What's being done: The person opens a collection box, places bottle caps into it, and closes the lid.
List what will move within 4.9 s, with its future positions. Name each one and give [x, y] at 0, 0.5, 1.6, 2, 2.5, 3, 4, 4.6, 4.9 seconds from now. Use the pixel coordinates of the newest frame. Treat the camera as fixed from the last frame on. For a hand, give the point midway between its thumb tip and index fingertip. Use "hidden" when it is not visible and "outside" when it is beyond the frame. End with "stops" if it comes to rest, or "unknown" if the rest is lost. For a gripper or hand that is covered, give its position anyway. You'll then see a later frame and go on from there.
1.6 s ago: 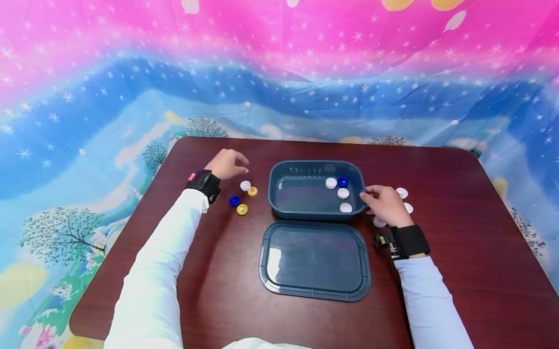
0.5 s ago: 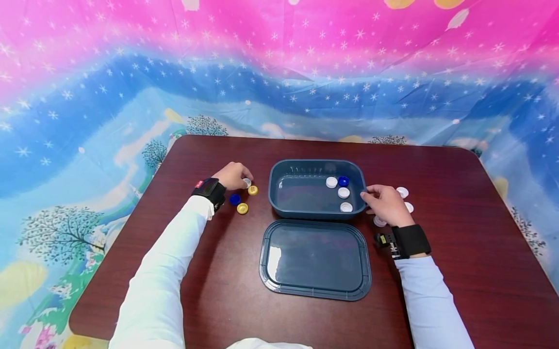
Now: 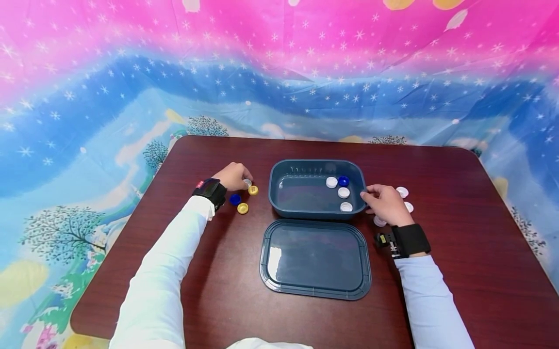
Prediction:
white bottle cap: [248, 182] [248, 182] [302, 165] [327, 181] [330, 198] stops
left hand: [252, 185] [252, 185] [306, 167] [328, 185] [331, 191] [328, 187] [258, 174] [260, 191] [259, 191]

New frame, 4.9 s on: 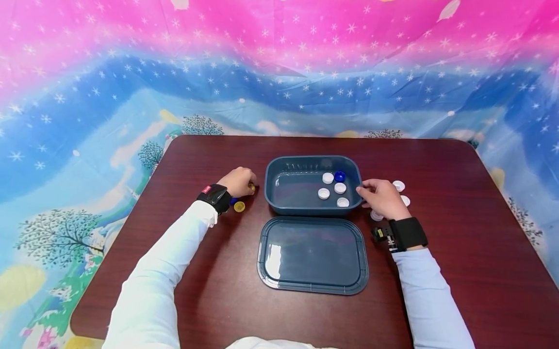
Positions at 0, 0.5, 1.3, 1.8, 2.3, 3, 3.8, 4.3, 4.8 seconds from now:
gold bottle cap: [252, 188] [250, 182] [286, 160] [316, 175] hidden hidden hidden [329, 204] [329, 204]
left hand: [255, 189] [253, 183] [289, 163] [313, 180] [316, 195] [337, 205] [336, 205] [327, 181] [289, 169]

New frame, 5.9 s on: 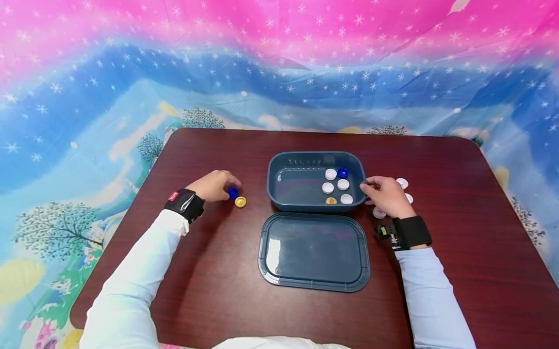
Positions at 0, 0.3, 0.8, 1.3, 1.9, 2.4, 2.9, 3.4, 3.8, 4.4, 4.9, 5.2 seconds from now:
blue bottle cap: [232, 193] [233, 192] [234, 192] [234, 185] [262, 159] [305, 161] [318, 172] [320, 173] stops
left hand: [236, 192] [237, 195] [238, 195] [238, 188] [268, 164] [310, 165] [317, 175] [317, 173] [321, 176] [326, 176] stops

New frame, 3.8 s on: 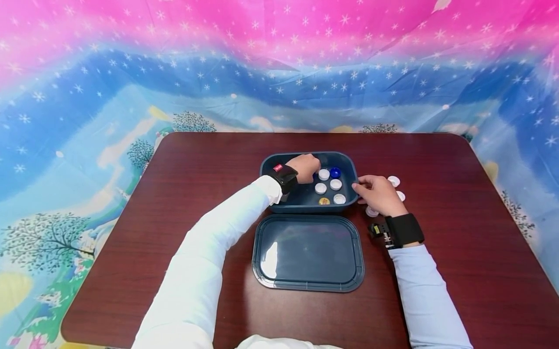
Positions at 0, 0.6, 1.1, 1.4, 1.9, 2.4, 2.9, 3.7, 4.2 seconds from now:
left hand: [313, 176] [318, 177] [320, 176] [318, 174] [320, 173] [303, 159] [254, 161] [239, 200] [237, 205]

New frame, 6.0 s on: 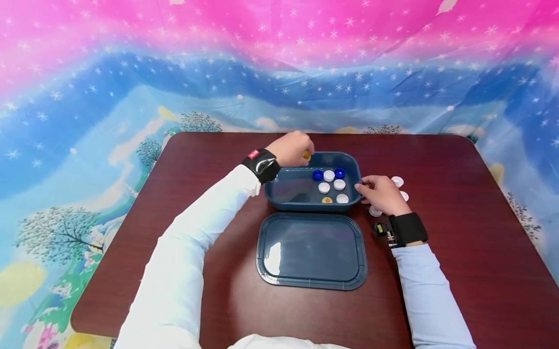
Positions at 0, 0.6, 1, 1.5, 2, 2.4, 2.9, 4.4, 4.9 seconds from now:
yellow bottle cap: [307, 154] hidden hidden hidden hidden hidden [305, 175] stops
left hand: [311, 160] [309, 176] [311, 175] [313, 173] [314, 174] [312, 174] [306, 166] [267, 172] [268, 173]

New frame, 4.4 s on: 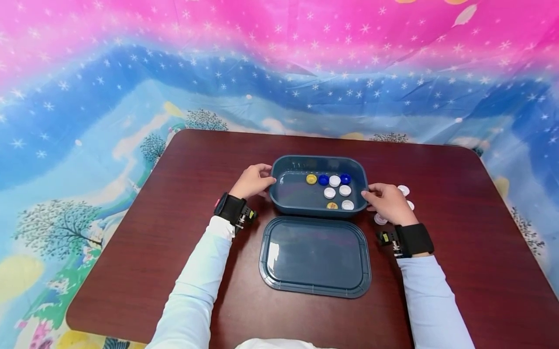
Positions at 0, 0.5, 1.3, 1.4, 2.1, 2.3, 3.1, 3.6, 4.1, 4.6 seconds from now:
white bottle cap: [404, 190] [404, 190] [404, 190] [404, 190] [404, 190] [400, 191] [400, 188] [383, 162] [333, 165] [317, 185]
right hand: [366, 191] [366, 190] [377, 184] [385, 182] [400, 183] [396, 186] [398, 186] [377, 159] [327, 164] [312, 186]

